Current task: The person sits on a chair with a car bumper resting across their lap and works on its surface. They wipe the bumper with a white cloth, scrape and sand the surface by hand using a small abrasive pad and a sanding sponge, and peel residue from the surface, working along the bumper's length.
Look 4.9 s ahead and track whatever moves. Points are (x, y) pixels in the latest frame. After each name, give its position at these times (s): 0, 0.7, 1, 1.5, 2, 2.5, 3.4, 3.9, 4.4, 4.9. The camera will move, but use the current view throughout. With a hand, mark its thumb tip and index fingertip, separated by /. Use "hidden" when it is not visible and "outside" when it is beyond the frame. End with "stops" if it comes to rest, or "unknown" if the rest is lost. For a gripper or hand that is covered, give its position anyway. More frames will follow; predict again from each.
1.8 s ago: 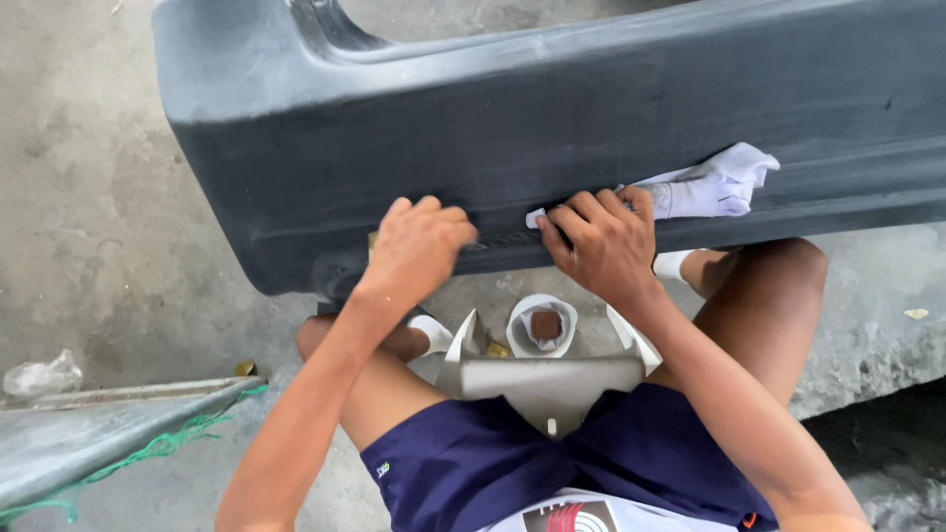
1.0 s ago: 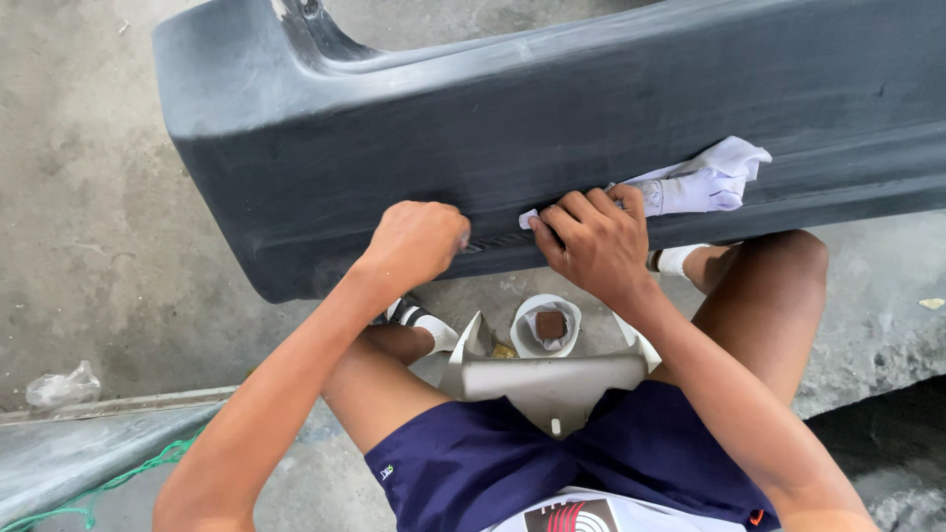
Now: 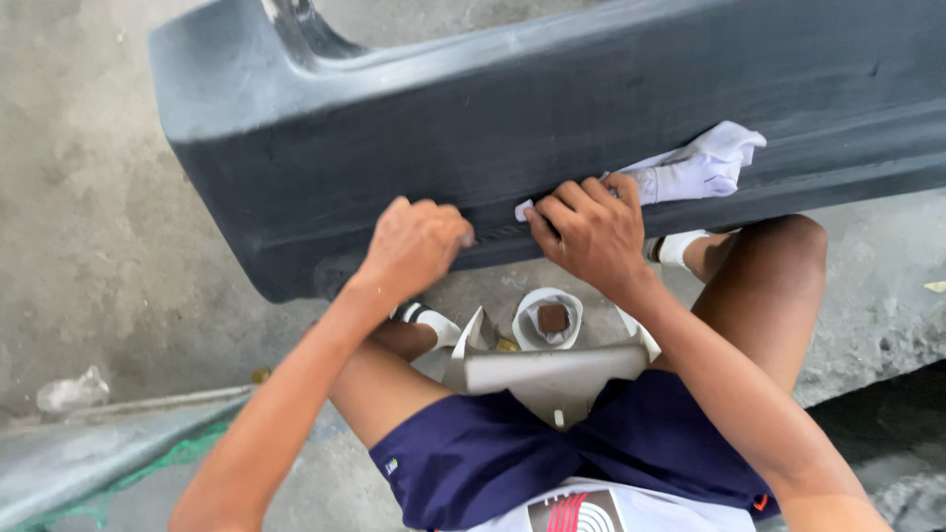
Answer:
grey sandpaper-wrapped sanding pad: (466, 238) (454, 238) (463, 239) (466, 240) (455, 238) (435, 241) (461, 234) stops
left hand: (453, 236)/(458, 242) (452, 238)/(456, 243) (455, 238)/(460, 243) (455, 241)/(461, 244) (450, 237)/(456, 241) (441, 237)/(441, 232) (458, 234)/(463, 235) stops

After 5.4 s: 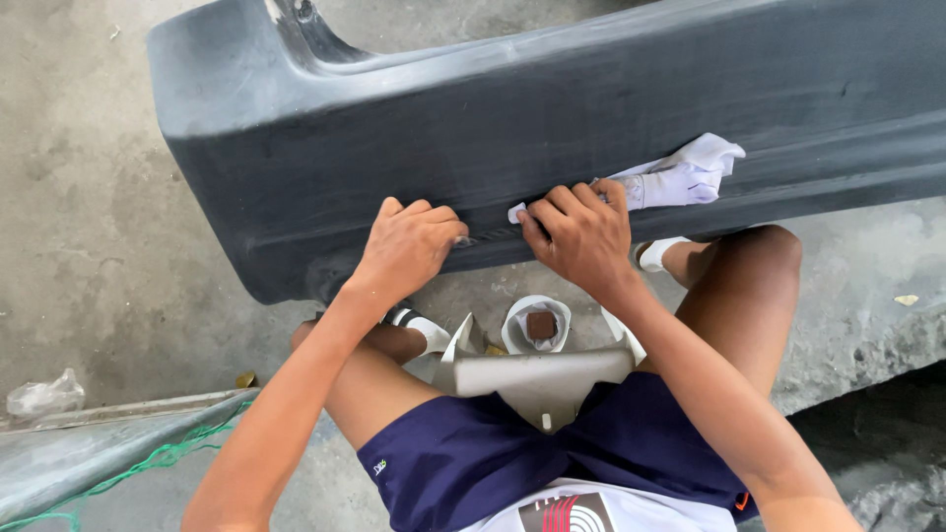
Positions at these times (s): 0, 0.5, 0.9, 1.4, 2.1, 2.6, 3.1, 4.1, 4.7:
grey sandpaper-wrapped sanding pad: (460, 239) (463, 241) (461, 241) (455, 237) (457, 226) (423, 203) (464, 255) (505, 270) (524, 292)
white cloth: (674, 179) (674, 180) (674, 180) (673, 180) (664, 178) (656, 180) (632, 184) stops
left hand: (452, 236)/(460, 238) (451, 237)/(462, 241) (449, 237)/(459, 241) (449, 239)/(460, 237) (449, 225)/(462, 229) (439, 203)/(442, 193) (427, 250)/(420, 211) (484, 258)/(476, 223) (505, 289)/(495, 232)
right hand: (521, 212)/(541, 217) (521, 211)/(541, 217) (522, 213)/(540, 220) (523, 210)/(543, 216) (532, 202)/(548, 204) (533, 200)/(541, 196) (497, 284)/(495, 255) (522, 308)/(533, 274) (511, 259)/(519, 268)

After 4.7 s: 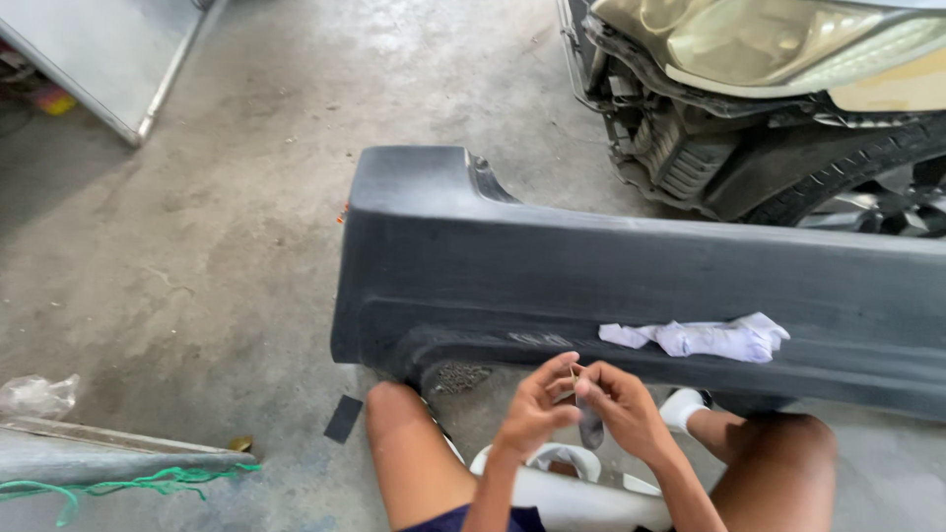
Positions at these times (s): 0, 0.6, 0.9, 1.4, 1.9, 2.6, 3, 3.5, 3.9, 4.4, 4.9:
grey sandpaper-wrapped sanding pad: (588, 414) (592, 415) (642, 384) (624, 351) (630, 358) (599, 354) (611, 359) (605, 364) (589, 357) (605, 364) (627, 372)
left hand: (576, 403)/(573, 356) (579, 376)/(581, 371) (604, 358)/(600, 332) (552, 329)/(550, 324) (558, 327)/(551, 329) stops
right hand: (582, 381)/(584, 394) (606, 380)/(592, 376) (625, 370)/(636, 348) (604, 362)/(610, 338) (613, 368)/(619, 361) (593, 361)/(604, 355) (597, 368)/(605, 362) (602, 369)/(602, 365) (598, 363)/(601, 360) (600, 369)/(607, 368) (593, 364)/(593, 356)

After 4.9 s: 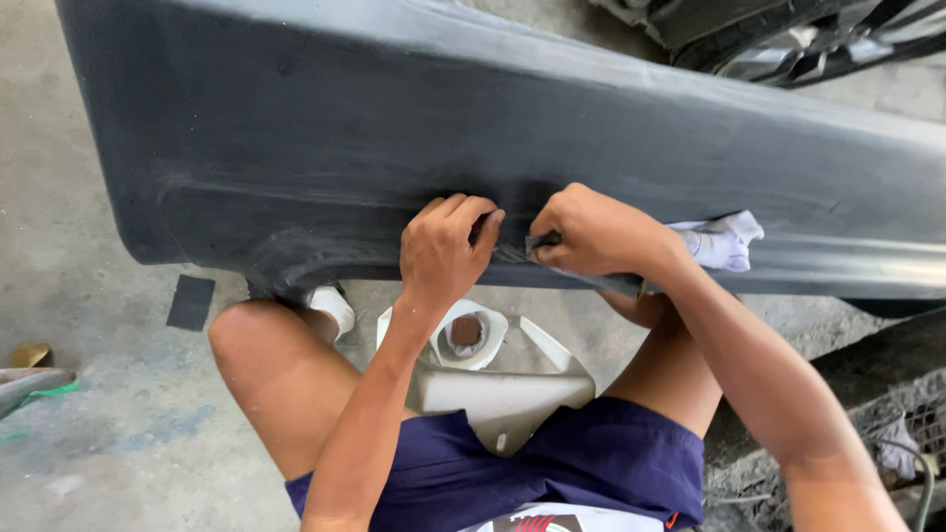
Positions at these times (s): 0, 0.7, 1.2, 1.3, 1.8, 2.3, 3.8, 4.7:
grey sandpaper-wrapped sanding pad: (576, 267) (563, 268) (569, 276) (582, 289) (591, 277) (593, 274) (561, 241) (546, 243)
right hand: (536, 257)/(534, 244) (536, 256)/(537, 246) (542, 257)/(549, 250) (538, 256)/(539, 242) (533, 253)/(530, 239) (547, 252)/(542, 236) (556, 257)/(554, 243) (545, 255)/(546, 239)

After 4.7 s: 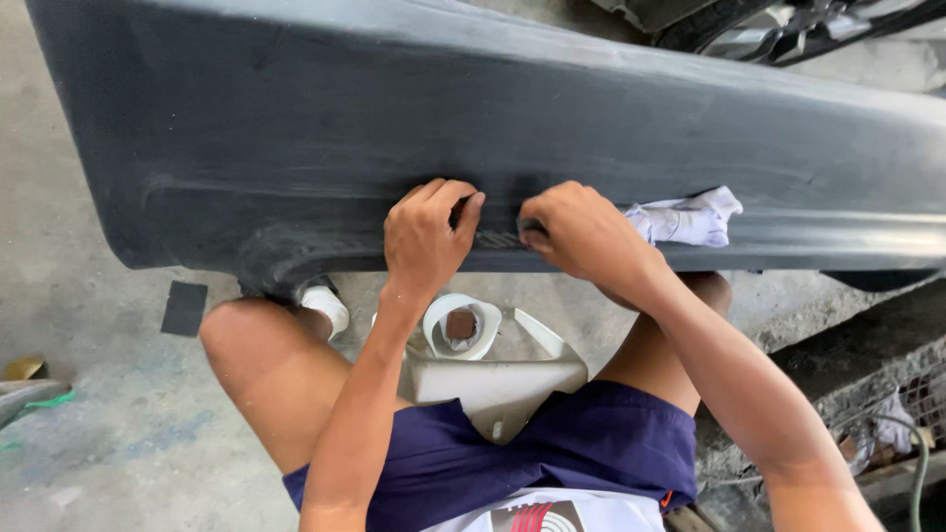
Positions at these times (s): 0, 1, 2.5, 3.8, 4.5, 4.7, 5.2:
grey sandpaper-wrapped sanding pad: (531, 228) (591, 193) (399, 200) (420, 198) (410, 194) (416, 199) (426, 191)
left hand: (479, 195)/(471, 198) (475, 194)/(466, 195) (459, 227)/(472, 223) (488, 230)/(490, 230) (478, 232)/(485, 233) (486, 231)/(492, 234) (496, 230)/(504, 231)
right hand: (530, 239)/(531, 224) (572, 214)/(571, 205) (549, 207)/(552, 196) (565, 208)/(564, 197) stops

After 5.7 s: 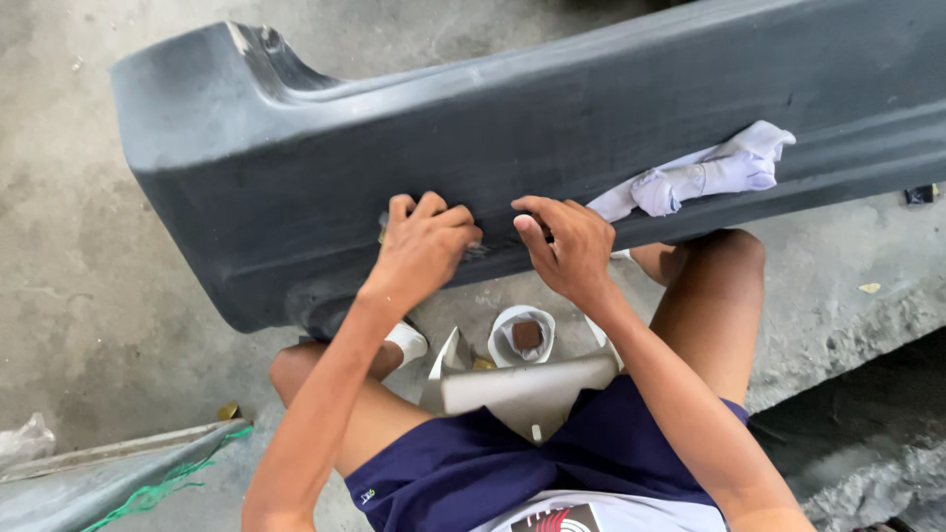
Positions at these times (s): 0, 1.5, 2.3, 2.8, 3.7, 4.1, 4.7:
grey sandpaper-wrapped sanding pad: (390, 228) (406, 226) (440, 233) (407, 228) (409, 220) (436, 212) (571, 315)
left hand: (468, 245)/(481, 242) (479, 244)/(489, 242) (479, 244)/(486, 245) (480, 244)/(488, 244) (472, 241)/(482, 246) (442, 229)/(451, 218) (555, 315)/(556, 309)
right hand: (516, 215)/(519, 205) (515, 216)/(519, 205) (520, 216)/(520, 202) (521, 216)/(521, 202) (521, 214)/(525, 200) (517, 189)/(517, 176) (560, 324)/(556, 292)

